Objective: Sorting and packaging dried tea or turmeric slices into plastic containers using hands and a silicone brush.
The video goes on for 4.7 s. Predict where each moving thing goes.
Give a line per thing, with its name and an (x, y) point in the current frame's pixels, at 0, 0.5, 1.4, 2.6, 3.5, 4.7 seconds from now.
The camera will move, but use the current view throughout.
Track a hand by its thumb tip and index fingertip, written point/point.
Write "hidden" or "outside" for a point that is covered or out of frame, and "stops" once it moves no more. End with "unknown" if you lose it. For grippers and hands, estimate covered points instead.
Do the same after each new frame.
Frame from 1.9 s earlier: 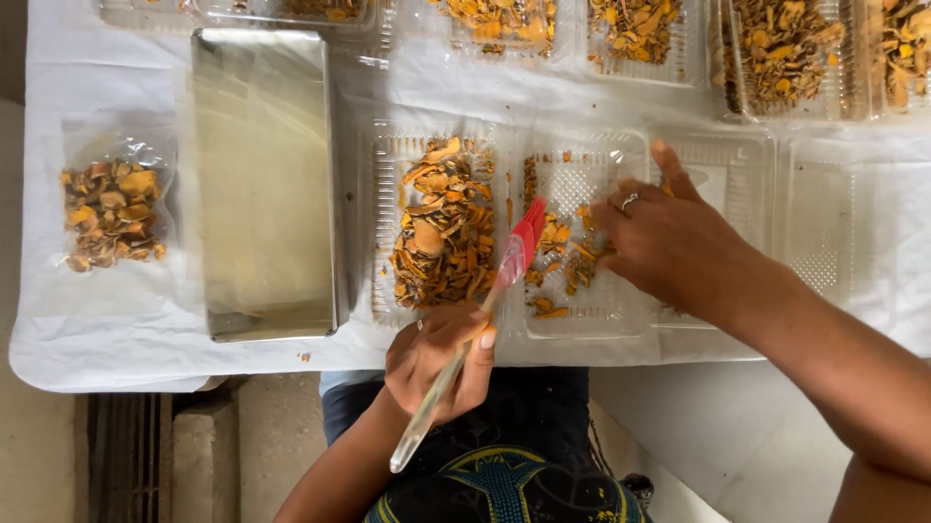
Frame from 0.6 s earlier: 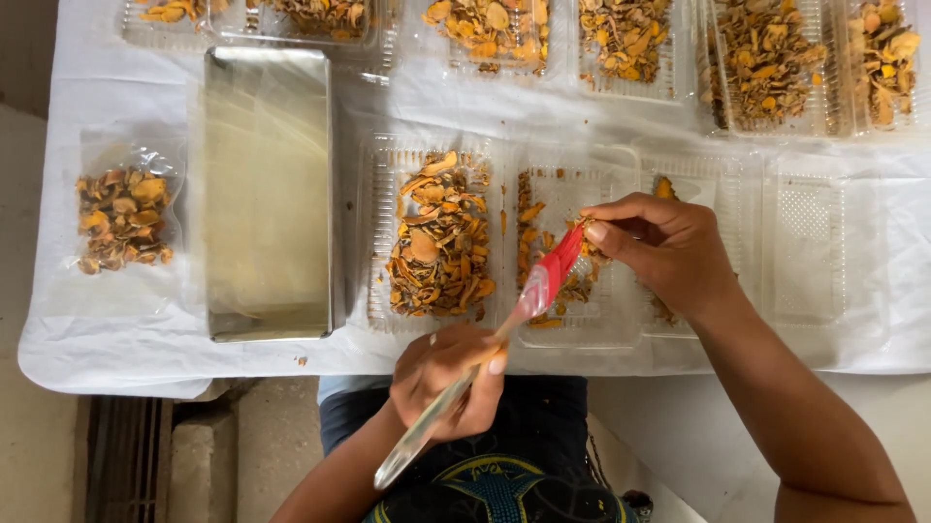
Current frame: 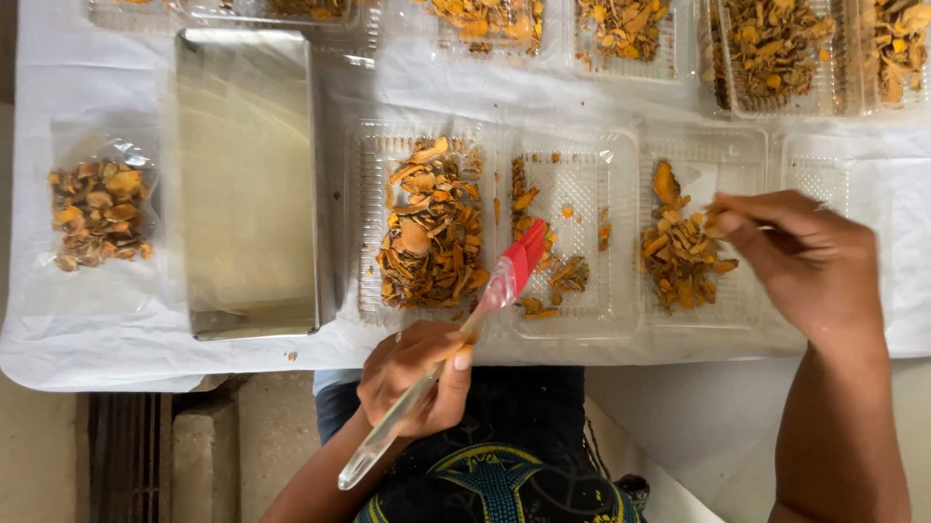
red silicone brush with clear handle: (457, 343) (568, 299) (600, 280) (491, 315) (371, 331) (372, 366)
left hand: (464, 351)/(456, 341) (594, 302)/(588, 301) (609, 283)/(611, 263) (522, 320)/(515, 316) (393, 335)/(401, 325) (398, 366)/(417, 369)
right hand: (722, 227)/(722, 199) (651, 272)/(647, 249) (641, 277)/(642, 255) (619, 253)/(616, 236) (554, 250)/(548, 220) (558, 248)/(543, 236)

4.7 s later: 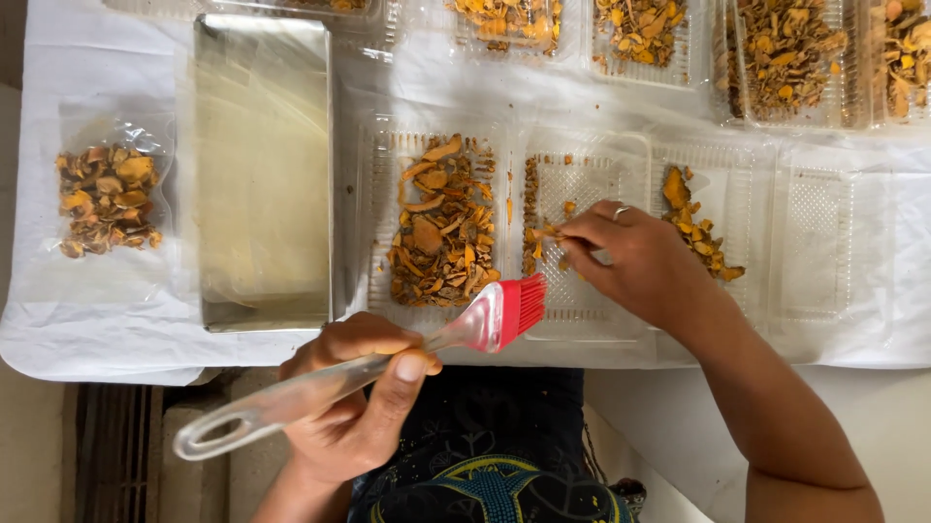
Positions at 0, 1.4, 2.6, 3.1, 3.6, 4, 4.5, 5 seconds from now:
red silicone brush with clear handle: (386, 357) (480, 331) (436, 320) (435, 324) (427, 326) (426, 329) (433, 330) (448, 336)
pinch of dried turmeric slices: (553, 234) (717, 235) hidden hidden hidden hidden hidden hidden
pinch of dried turmeric slices: hidden hidden (540, 254) (546, 256) (546, 251) (575, 236) (577, 250) (562, 243)
left hand: (413, 358)/(430, 362) (498, 333)/(491, 316) (452, 317)/(448, 309) (451, 322)/(446, 314) (440, 324)/(436, 313) (441, 326)/(437, 318) (445, 334)/(434, 323) (461, 340)/(450, 329)
right hand: (566, 247)/(551, 234) (720, 246)/(716, 232) (523, 292)/(535, 229) (536, 276)/(540, 243) (529, 288)/(533, 209) (562, 245)/(564, 218) (578, 286)/(567, 220) (576, 262)/(559, 239)

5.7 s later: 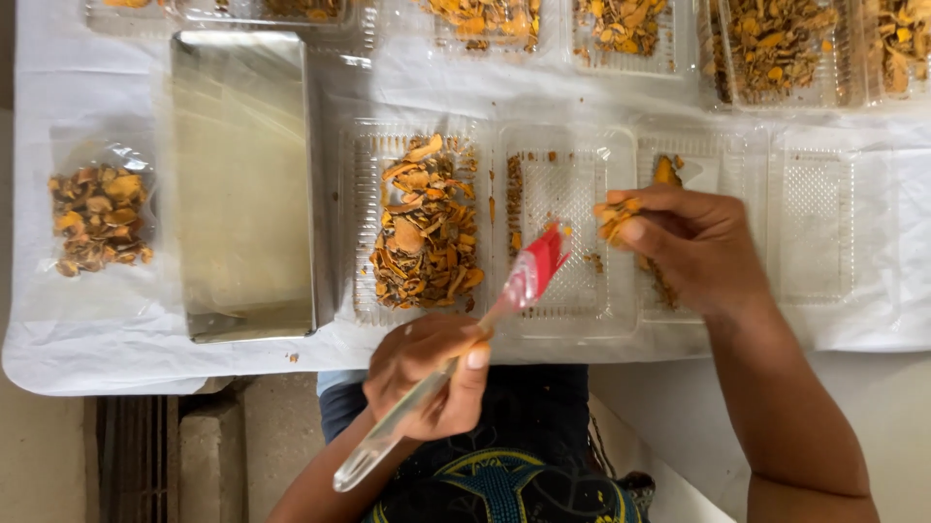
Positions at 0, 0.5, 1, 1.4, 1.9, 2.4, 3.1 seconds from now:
red silicone brush with clear handle: (465, 346) (426, 342) (399, 339) (405, 340) (418, 344) (411, 345) (419, 350)
pinch of dried turmeric slices: (615, 219) (661, 238) hidden hidden hidden hidden hidden
left hand: (481, 344)/(473, 339) (434, 351)/(423, 338) (415, 343)/(400, 333) (417, 347)/(406, 335) (429, 354)/(419, 342) (424, 350)/(413, 339) (431, 355)/(418, 343)
right hand: (627, 230)/(620, 205) (662, 255)/(667, 217) (516, 269)/(524, 239) (559, 253)/(550, 235) (613, 264)/(587, 252) (574, 261)/(565, 214) (564, 250)/(554, 247)

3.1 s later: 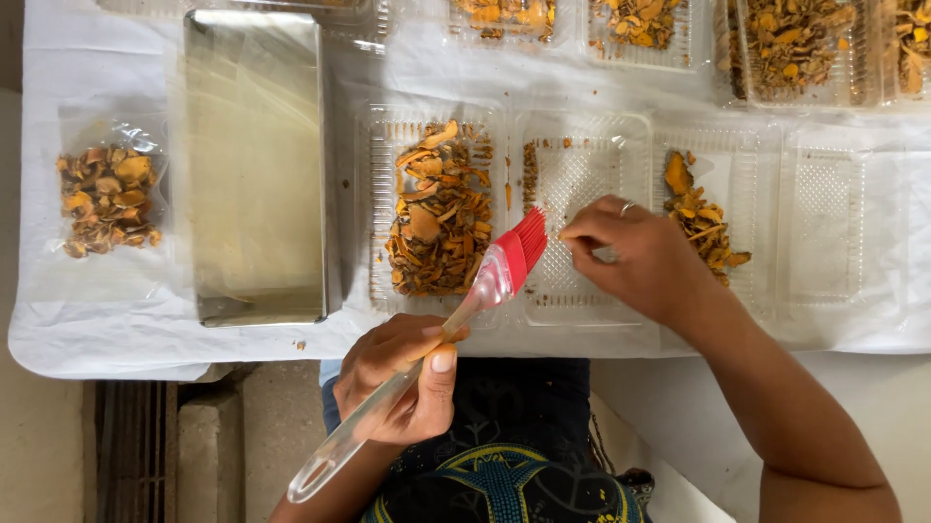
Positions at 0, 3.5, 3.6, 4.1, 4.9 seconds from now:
red silicone brush with clear handle: (433, 343) (451, 270) stops
clear perforated plastic container: (586, 219) (586, 219) (586, 219) (586, 219) (597, 204)
left hand: (444, 348)/(432, 336) (428, 417)/(439, 387) (453, 372)/(479, 341) (486, 350)/(487, 320) (490, 352)/(492, 320)
right hand: (574, 247)/(564, 243) (686, 259)/(706, 234) (656, 255)/(676, 236) (658, 249)/(675, 221) (594, 319)/(676, 236)

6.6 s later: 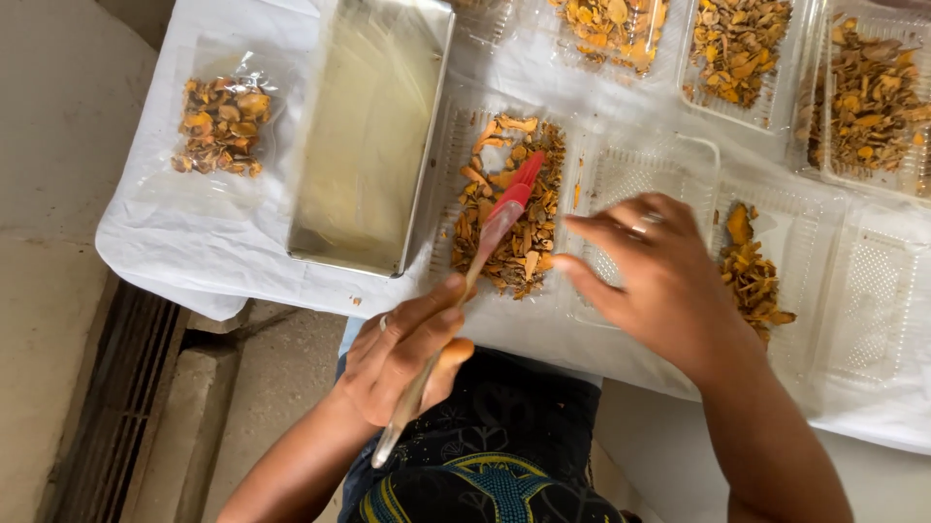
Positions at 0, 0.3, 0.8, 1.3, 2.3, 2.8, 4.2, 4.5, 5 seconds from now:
red silicone brush with clear handle: (468, 291) (452, 289) (452, 322) (460, 335) (430, 323) (414, 313) (450, 336) (464, 335) (424, 333)
pinch of dried turmeric slices: hidden hidden (558, 229) (575, 234) (612, 230) (657, 197) hidden hidden hidden
pinch of broad orange turmeric slices: hidden hidden hidden hidden hidden hidden (570, 204) (588, 187) (643, 223)
left hand: (472, 352)/(454, 317) (448, 338)/(438, 307) (437, 379)/(432, 348) (452, 373)/(447, 347) (417, 369)/(412, 341) (399, 372)/(395, 340) (443, 377)/(436, 351) (448, 384)/(445, 357) (419, 379)/(410, 354)
right hand: (559, 268)/(571, 225) (514, 278)/(527, 233) (565, 245)/(559, 219) (579, 238)/(581, 218) (625, 241)/(633, 223) (584, 251)/(592, 216) (589, 222)/(585, 199) (609, 203)/(605, 191) (661, 248)/(671, 224)

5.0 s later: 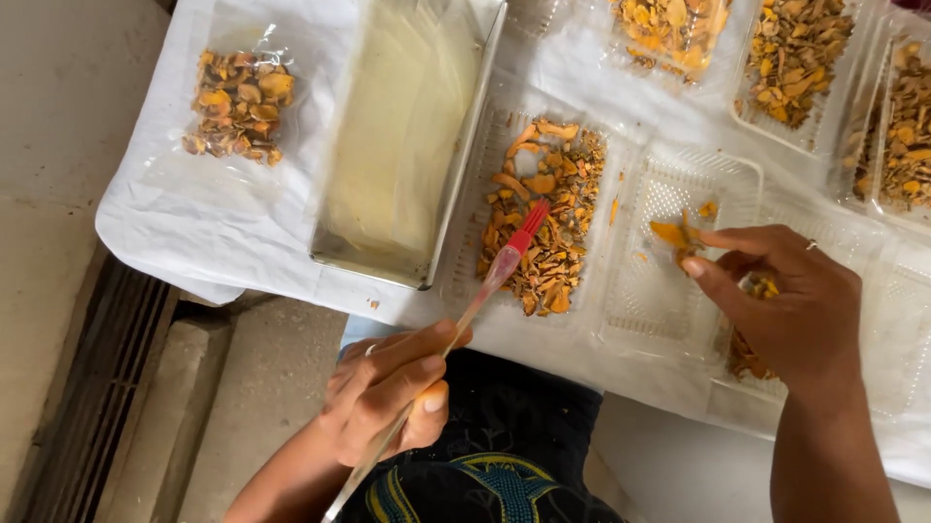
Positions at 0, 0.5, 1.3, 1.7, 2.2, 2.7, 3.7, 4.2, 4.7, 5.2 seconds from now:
red silicone brush with clear handle: (448, 346) (430, 340) (457, 346) (492, 357) (466, 337) (444, 337) (409, 346) (486, 348) (500, 363) (425, 353)
pinch of dried turmeric slices: hidden hidden (591, 232) (601, 236) (585, 213) (710, 223) hidden hidden hidden hidden
pinch of dried turmeric slices: hidden hidden hidden hidden hidden hidden (521, 244) (593, 225) (600, 215) (673, 241)
left hand: (440, 394)/(432, 367) (425, 390)/(412, 364) (432, 414)/(429, 379) (462, 428)/(457, 393) (468, 369)/(461, 345) (439, 373)/(435, 350) (385, 421)/(381, 385) (465, 400)/(459, 374) (480, 403)/(477, 377) (409, 404)/(406, 375)
right hand: (692, 263)/(707, 240) (542, 273)/(546, 231) (596, 241)/(591, 220) (590, 243)/(593, 221) (590, 225)/(588, 211) (712, 243)/(723, 225) (522, 259)/(531, 237) (592, 238)/(582, 222) (606, 234)/(596, 210) (668, 277)/(666, 243)

